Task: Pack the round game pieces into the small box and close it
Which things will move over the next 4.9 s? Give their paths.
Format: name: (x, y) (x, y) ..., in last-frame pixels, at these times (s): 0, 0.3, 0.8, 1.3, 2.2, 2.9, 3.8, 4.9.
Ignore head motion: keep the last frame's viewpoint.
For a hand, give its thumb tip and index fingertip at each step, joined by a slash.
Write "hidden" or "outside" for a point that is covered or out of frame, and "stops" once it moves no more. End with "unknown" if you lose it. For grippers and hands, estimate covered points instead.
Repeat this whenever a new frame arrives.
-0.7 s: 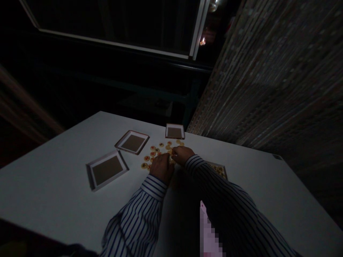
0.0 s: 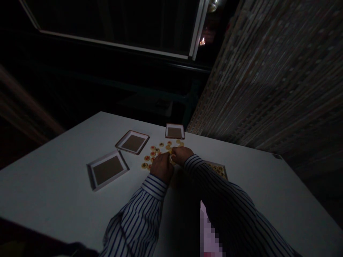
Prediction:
round wooden game piece with red character: hidden hidden (171, 157) (171, 154) (174, 157) (179, 159) (189, 162) (208, 161)
left hand: (168, 163)/(170, 154) (168, 162)/(170, 153) (167, 160)/(168, 152) (169, 155)/(169, 152) (173, 159)/(172, 154) (178, 158)/(175, 154) (188, 162)/(185, 157) (208, 161)/(204, 153)
right hand: (173, 157)/(173, 154) (174, 157)/(174, 152) (174, 158)/(174, 151) (173, 159)/(174, 154) (176, 162)/(176, 158) (182, 165)/(183, 157) (190, 167)/(191, 161) (209, 165)/(207, 159)

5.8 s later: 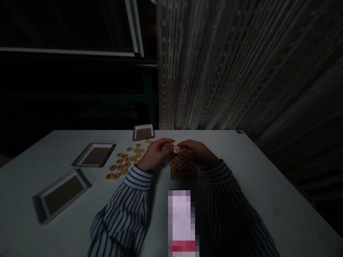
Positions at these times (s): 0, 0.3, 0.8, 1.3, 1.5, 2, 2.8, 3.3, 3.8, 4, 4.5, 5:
round wooden game piece with red character: (176, 149) (177, 149) (177, 148) (178, 149) (178, 149) (179, 149) (180, 149) (181, 149) (181, 150) (180, 150) (182, 151) (183, 152)
left hand: (175, 149)/(175, 142) (175, 148)/(176, 142) (177, 147)/(176, 142) (179, 149)/(178, 144) (180, 150)/(179, 147) (180, 149)/(180, 148) (179, 147)/(179, 149) (179, 148)/(180, 148) (180, 148)/(180, 148) (181, 148)/(180, 148) (181, 149)/(180, 149) (182, 151)/(182, 151)

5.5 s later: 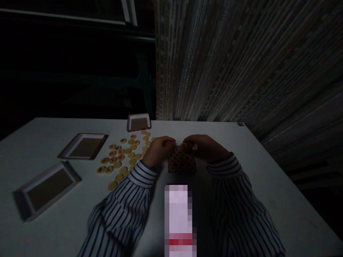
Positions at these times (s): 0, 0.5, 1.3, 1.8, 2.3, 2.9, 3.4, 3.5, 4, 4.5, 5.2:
left hand: (175, 143)/(176, 143) (171, 146)/(172, 143) (172, 149)/(174, 146) stops
right hand: (186, 148)/(184, 145) (191, 149)/(189, 146) (193, 154)/(191, 151) (193, 155)/(191, 153) (192, 155)/(190, 153) (193, 156)/(191, 153) (193, 153)/(190, 151) (194, 153)/(190, 152) (194, 154)/(190, 153) (194, 154)/(190, 154) (194, 151)/(190, 147)

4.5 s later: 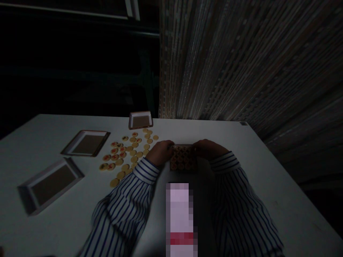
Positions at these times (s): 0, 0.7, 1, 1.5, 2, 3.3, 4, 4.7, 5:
left hand: (174, 148)/(176, 145) (174, 147)/(176, 146) (175, 147)/(176, 146) (174, 147)/(176, 146) (174, 148)/(176, 146) (172, 144)/(174, 139) (150, 154)/(151, 149) (145, 173)/(146, 169) (148, 177)/(150, 172)
right hand: (196, 153)/(192, 153) (196, 150)/(192, 146) (196, 148)/(192, 144) (195, 149)/(192, 146) (196, 149)/(192, 147) (197, 139)/(194, 137) (194, 138)/(191, 136) (177, 161)/(174, 159) (170, 177)/(166, 173)

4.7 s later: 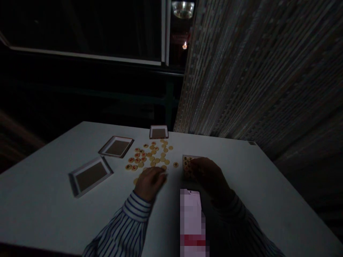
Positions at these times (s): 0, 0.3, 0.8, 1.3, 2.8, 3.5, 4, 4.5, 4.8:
round wooden game piece with red character: hidden hidden hidden hidden (172, 180) (177, 182) (180, 183) (182, 180) (185, 177)
left hand: (164, 175)/(164, 172) (165, 180)/(167, 176) (164, 182)/(167, 176) (164, 181)/(168, 176) (176, 183)/(175, 177) (178, 184)/(177, 178) (179, 183)/(177, 179) (181, 177)/(180, 175) (184, 176)/(184, 173)
right hand: (193, 166)/(190, 165) (186, 180)/(182, 177) (182, 188)/(177, 181) (183, 188)/(177, 181) (184, 186)/(180, 179) (185, 186)/(180, 180) (185, 186)/(181, 181) (187, 185)/(182, 179) (189, 183)/(185, 177)

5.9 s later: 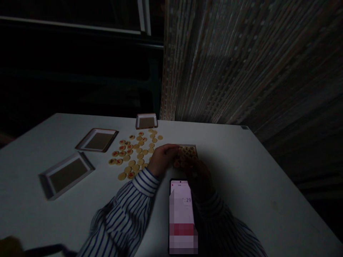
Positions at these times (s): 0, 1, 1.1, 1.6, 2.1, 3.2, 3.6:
left hand: (179, 150)/(180, 148) (183, 141)/(183, 137) (183, 140)/(183, 137) (183, 137)/(183, 136) (183, 139)/(184, 138) (178, 143)/(179, 139) (174, 146)/(174, 141)
right hand: (187, 166)/(184, 157) (191, 148)/(188, 141) (189, 146)/(185, 138) (187, 144)/(183, 137) (187, 145)/(183, 138) (188, 147)/(185, 142) (191, 148)/(189, 147)

